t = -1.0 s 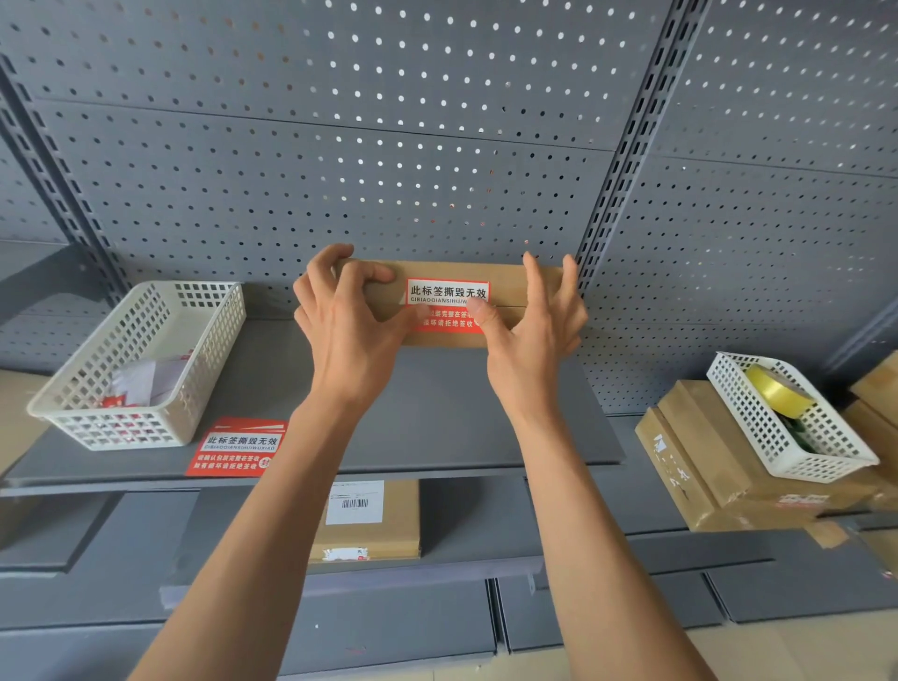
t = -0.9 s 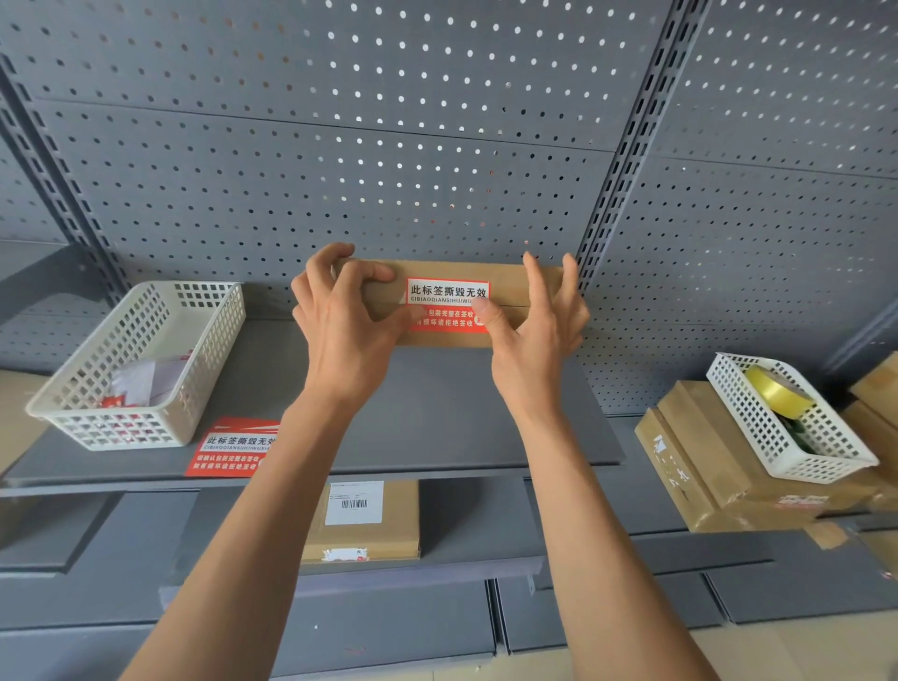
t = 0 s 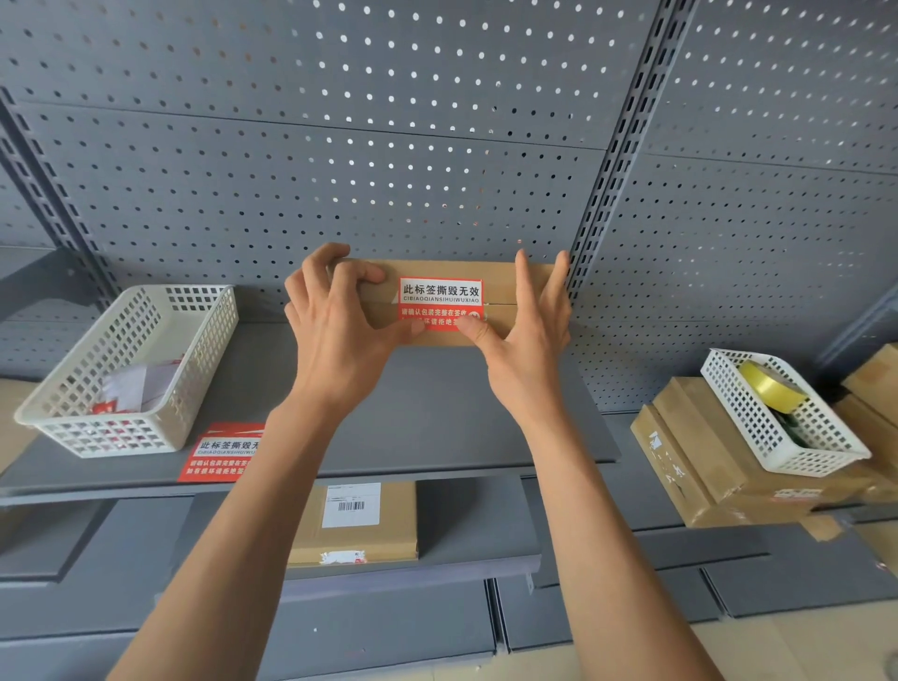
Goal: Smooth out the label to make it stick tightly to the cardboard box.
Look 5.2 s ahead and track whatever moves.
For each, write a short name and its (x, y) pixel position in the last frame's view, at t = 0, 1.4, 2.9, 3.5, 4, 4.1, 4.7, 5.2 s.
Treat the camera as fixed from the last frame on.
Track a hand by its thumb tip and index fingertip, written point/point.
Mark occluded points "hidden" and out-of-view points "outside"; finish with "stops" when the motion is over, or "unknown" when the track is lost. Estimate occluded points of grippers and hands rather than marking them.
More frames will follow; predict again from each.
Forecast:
left hand: (423, 321)/(380, 275) (408, 321)/(382, 281) (437, 269)/(377, 284) (405, 290)/(379, 281) (405, 330)/(380, 277) (403, 335)/(378, 277) (443, 331)/(377, 280) (405, 322)/(378, 281)
right hand: (458, 314)/(521, 253) (473, 320)/(517, 257) (447, 269)/(508, 262) (478, 289)/(508, 263) (476, 326)/(507, 259) (478, 333)/(507, 260) (444, 326)/(508, 248) (475, 320)/(506, 257)

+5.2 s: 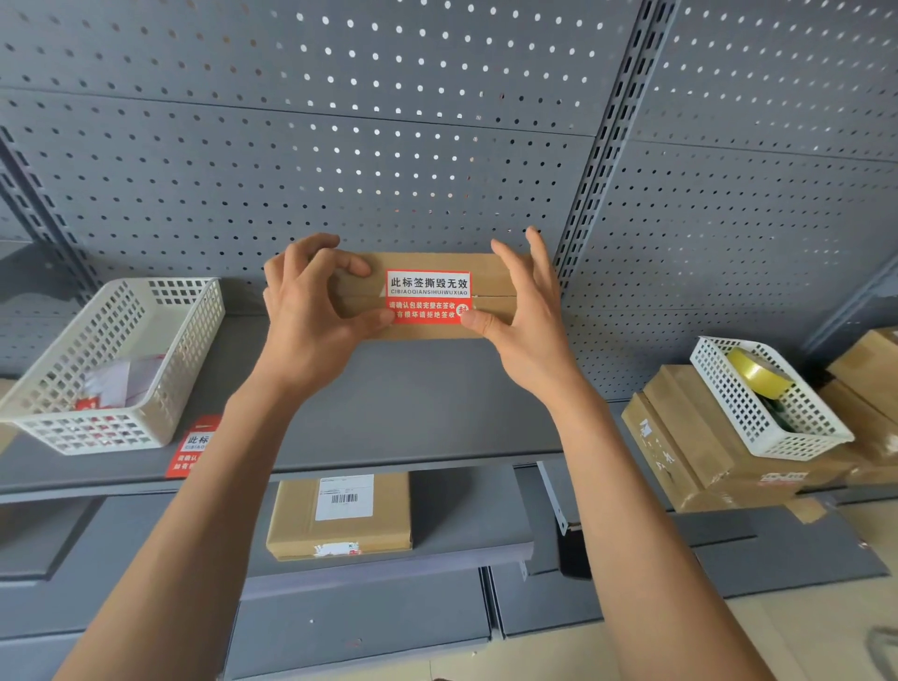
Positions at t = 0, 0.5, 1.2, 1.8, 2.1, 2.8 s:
flat cardboard box with red and white label: (432, 296) (430, 296) (430, 296) (422, 328) (413, 345) (411, 354)
left hand: (393, 312)/(366, 271) (426, 277)/(366, 275) (372, 284)/(361, 271) (372, 342)/(370, 317) (374, 391)/(371, 365) (351, 437)/(361, 406)
right hand: (465, 310)/(495, 246) (429, 285)/(484, 249) (474, 289)/(483, 252) (503, 316)/(485, 288) (494, 360)/(478, 333) (492, 431)/(470, 374)

